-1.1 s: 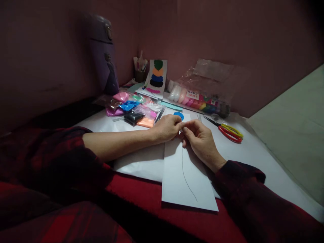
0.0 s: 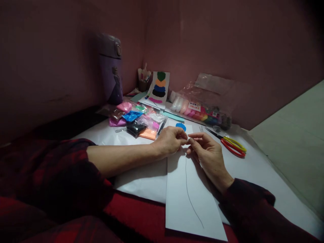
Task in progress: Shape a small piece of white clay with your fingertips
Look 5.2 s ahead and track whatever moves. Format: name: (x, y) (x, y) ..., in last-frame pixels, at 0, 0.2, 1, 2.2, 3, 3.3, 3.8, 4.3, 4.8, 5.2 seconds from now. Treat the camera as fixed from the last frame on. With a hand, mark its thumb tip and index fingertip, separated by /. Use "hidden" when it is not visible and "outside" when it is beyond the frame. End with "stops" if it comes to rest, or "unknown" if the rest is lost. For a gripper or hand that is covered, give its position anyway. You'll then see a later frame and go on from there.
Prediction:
small piece of white clay: (189, 140) (188, 139) (189, 139) (193, 135) (196, 134) (192, 136) (198, 135) (192, 135) (189, 136) (188, 134)
left hand: (189, 141)/(187, 141) (188, 141)/(187, 139) (190, 136)/(187, 136) (183, 144)/(196, 141) (192, 138)/(197, 140) (190, 140)/(197, 141) (188, 136)/(196, 137) (192, 134)/(191, 136) (189, 134)/(190, 133) (189, 134)/(190, 132)
right hand: (188, 138)/(189, 137) (188, 138)/(189, 138) (185, 139)/(190, 141) (196, 137)/(196, 137) (197, 137)/(198, 137) (196, 137)/(196, 139) (199, 137)/(201, 137) (195, 140)/(193, 136) (195, 139)/(190, 137) (195, 140)/(198, 138)

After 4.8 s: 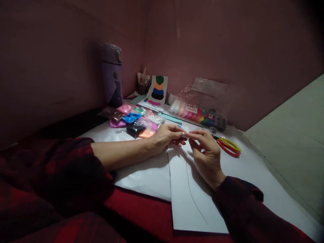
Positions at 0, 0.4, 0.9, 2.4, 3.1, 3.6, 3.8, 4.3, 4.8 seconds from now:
right hand: (191, 139)/(186, 136) (191, 140)/(193, 138) (196, 139)/(195, 137) (191, 134)/(193, 143) (188, 136)/(189, 140) (190, 135)/(189, 138) (190, 135)/(189, 137) (189, 134)/(188, 136) (189, 133)/(187, 139)

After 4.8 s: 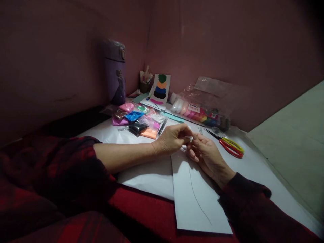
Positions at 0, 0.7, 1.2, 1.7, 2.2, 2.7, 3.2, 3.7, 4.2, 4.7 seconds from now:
small piece of white clay: (191, 138) (191, 136) (190, 135) (190, 135) (188, 133) (187, 134) (189, 132) (185, 137) (184, 132) (185, 134)
left hand: (191, 139)/(190, 136) (192, 136)/(190, 135) (191, 136)/(191, 134) (192, 136)/(189, 135) (189, 132)/(189, 132) (190, 136)/(189, 133) (188, 133)/(188, 134) (185, 134)/(185, 135) stops
right hand: (192, 133)/(190, 139) (191, 133)/(189, 138) (192, 133)/(189, 135) (189, 135)/(188, 135) (194, 131)/(189, 136) (200, 128)/(185, 135) (206, 126)/(190, 131) (207, 126)/(190, 130) (208, 126)/(194, 131) (210, 126)/(195, 130)

